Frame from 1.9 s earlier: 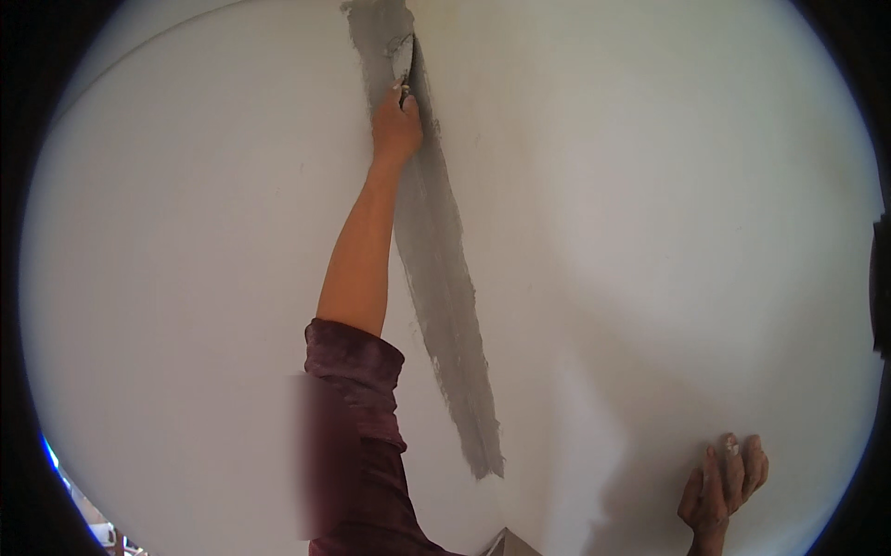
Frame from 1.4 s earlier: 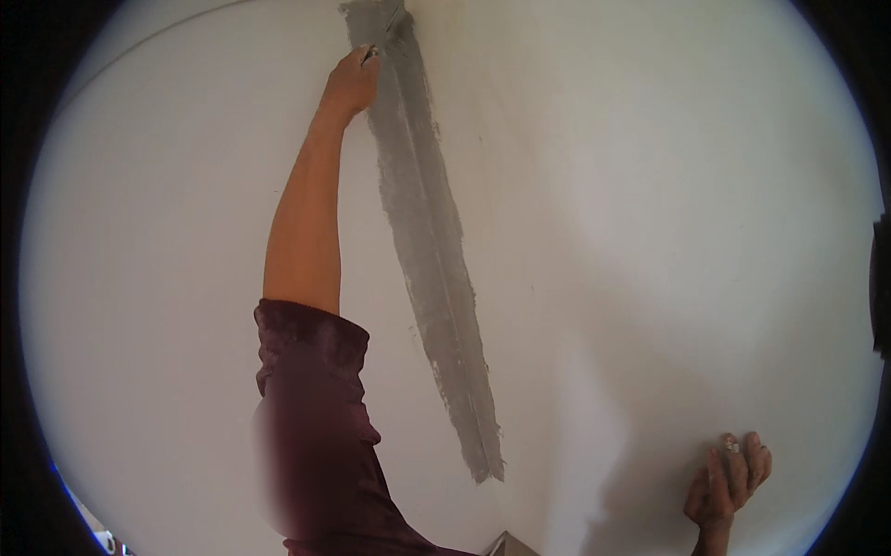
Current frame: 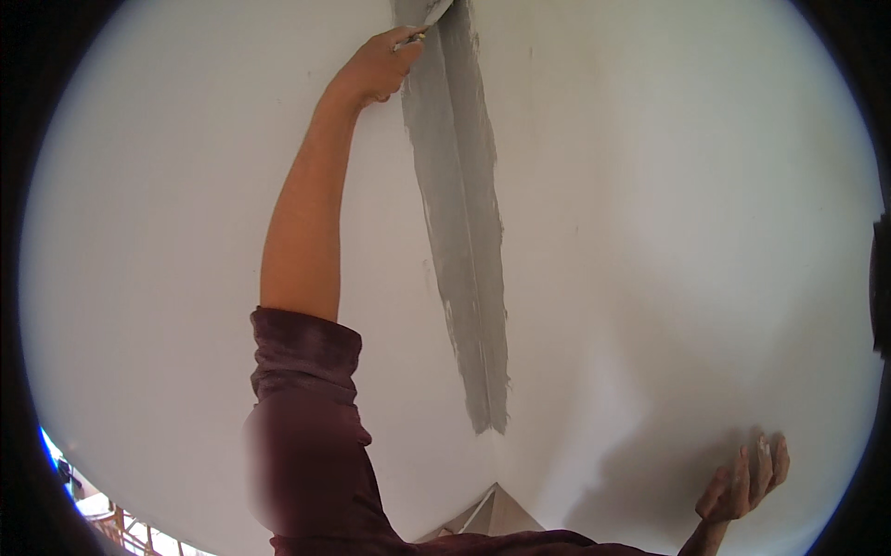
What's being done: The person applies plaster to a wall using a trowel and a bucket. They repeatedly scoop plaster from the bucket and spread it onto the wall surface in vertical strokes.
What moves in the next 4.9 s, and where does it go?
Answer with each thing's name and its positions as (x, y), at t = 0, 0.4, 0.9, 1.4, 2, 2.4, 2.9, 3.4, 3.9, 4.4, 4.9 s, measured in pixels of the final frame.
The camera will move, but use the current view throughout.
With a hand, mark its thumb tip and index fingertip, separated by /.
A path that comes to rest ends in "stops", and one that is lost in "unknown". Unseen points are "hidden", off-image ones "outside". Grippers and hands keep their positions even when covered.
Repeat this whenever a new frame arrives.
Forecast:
metal putty knife with black handle: (425, 25) (425, 65) (446, 127) outside outside outside (437, 24) outside outside outside outside
left hand: (421, 48)/(421, 34) (425, 91)/(421, 68) (444, 165)/(444, 139) (369, 2)/outside outside outside (419, 58)/(425, 26) outside outside outside outside
right hand: (732, 472)/(749, 445) (711, 500)/(732, 475) (691, 506)/(706, 483) (664, 490)/(683, 468) (675, 500)/(687, 481) (667, 512)/(686, 491) (673, 515)/(682, 497) (674, 503)/(688, 482) (668, 513)/(685, 487) stops

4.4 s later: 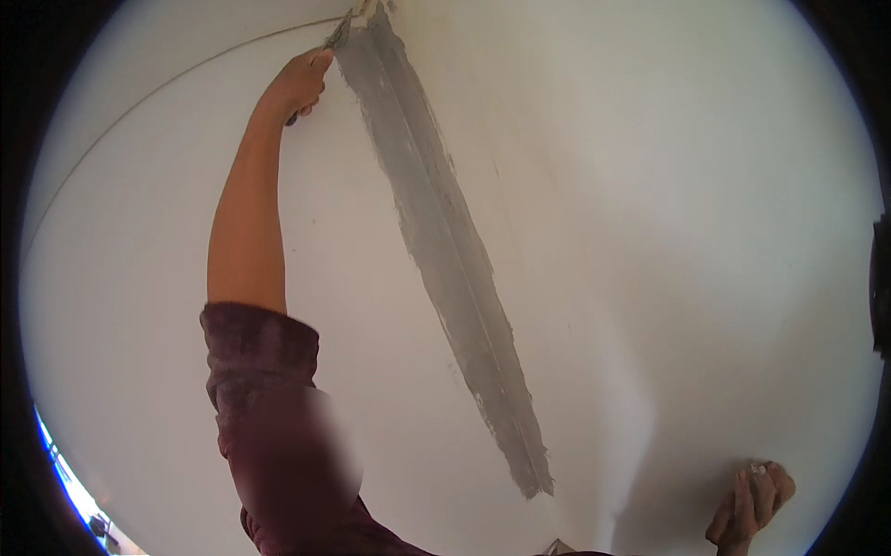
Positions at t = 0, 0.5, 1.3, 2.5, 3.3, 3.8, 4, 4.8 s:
metal putty knife with black handle: (334, 42) (354, 22) (366, 78) (440, 214) (485, 311) (440, 324) (336, 89) (349, 19)
left hand: (333, 52)/(337, 63) (348, 29)/(348, 37) (371, 91)/(360, 91) (441, 249)/(435, 216) (493, 352)/(480, 313) (427, 358)/(431, 323) (340, 113)/(342, 104) (348, 20)/(343, 27)
right hand: (738, 498)/(744, 473) (740, 501)/(748, 476) (733, 512)/(746, 487) (738, 516)/(746, 493) (722, 507)/(731, 481) (717, 495)/(717, 475) (721, 494)/(720, 475) (715, 526)/(718, 506)

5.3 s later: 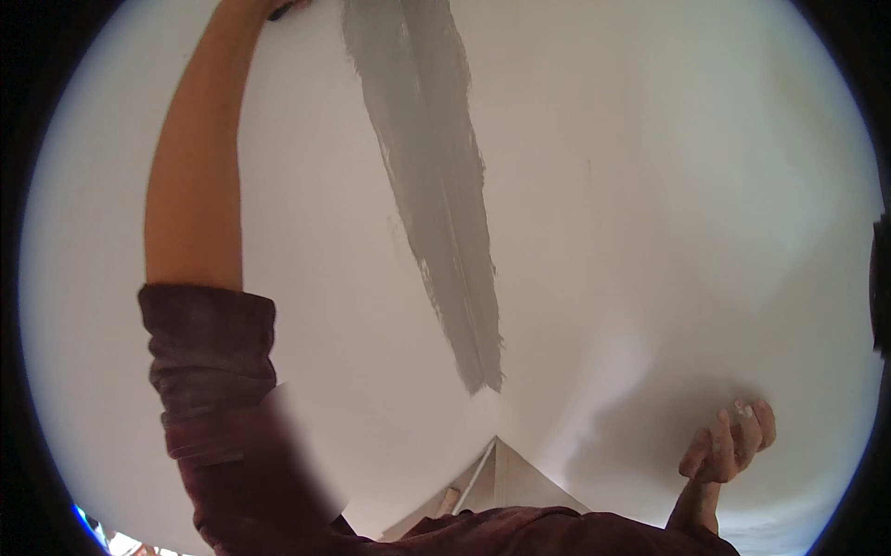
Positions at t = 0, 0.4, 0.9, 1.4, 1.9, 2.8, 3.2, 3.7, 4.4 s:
metal putty knife with black handle: (281, 11) (428, 103) (468, 202) (488, 274) (465, 266) (468, 229) (469, 214) (489, 309) (497, 333)
left hand: outside (428, 144)/(419, 103) (472, 244)/(461, 198) (487, 312)/(478, 272) (453, 308)/(450, 263) (409, 51)/(402, 28) (463, 250)/(457, 210) (488, 341)/(481, 308) (495, 361)/(489, 332)
right hand: (713, 438)/(720, 420) (702, 426)/(712, 400) (703, 429)/(714, 401) (710, 429)/(719, 398) (707, 417)/(708, 394) (703, 420)/(702, 397) (709, 430)/(714, 404) (716, 434)/(729, 403) (716, 422)/(731, 394)

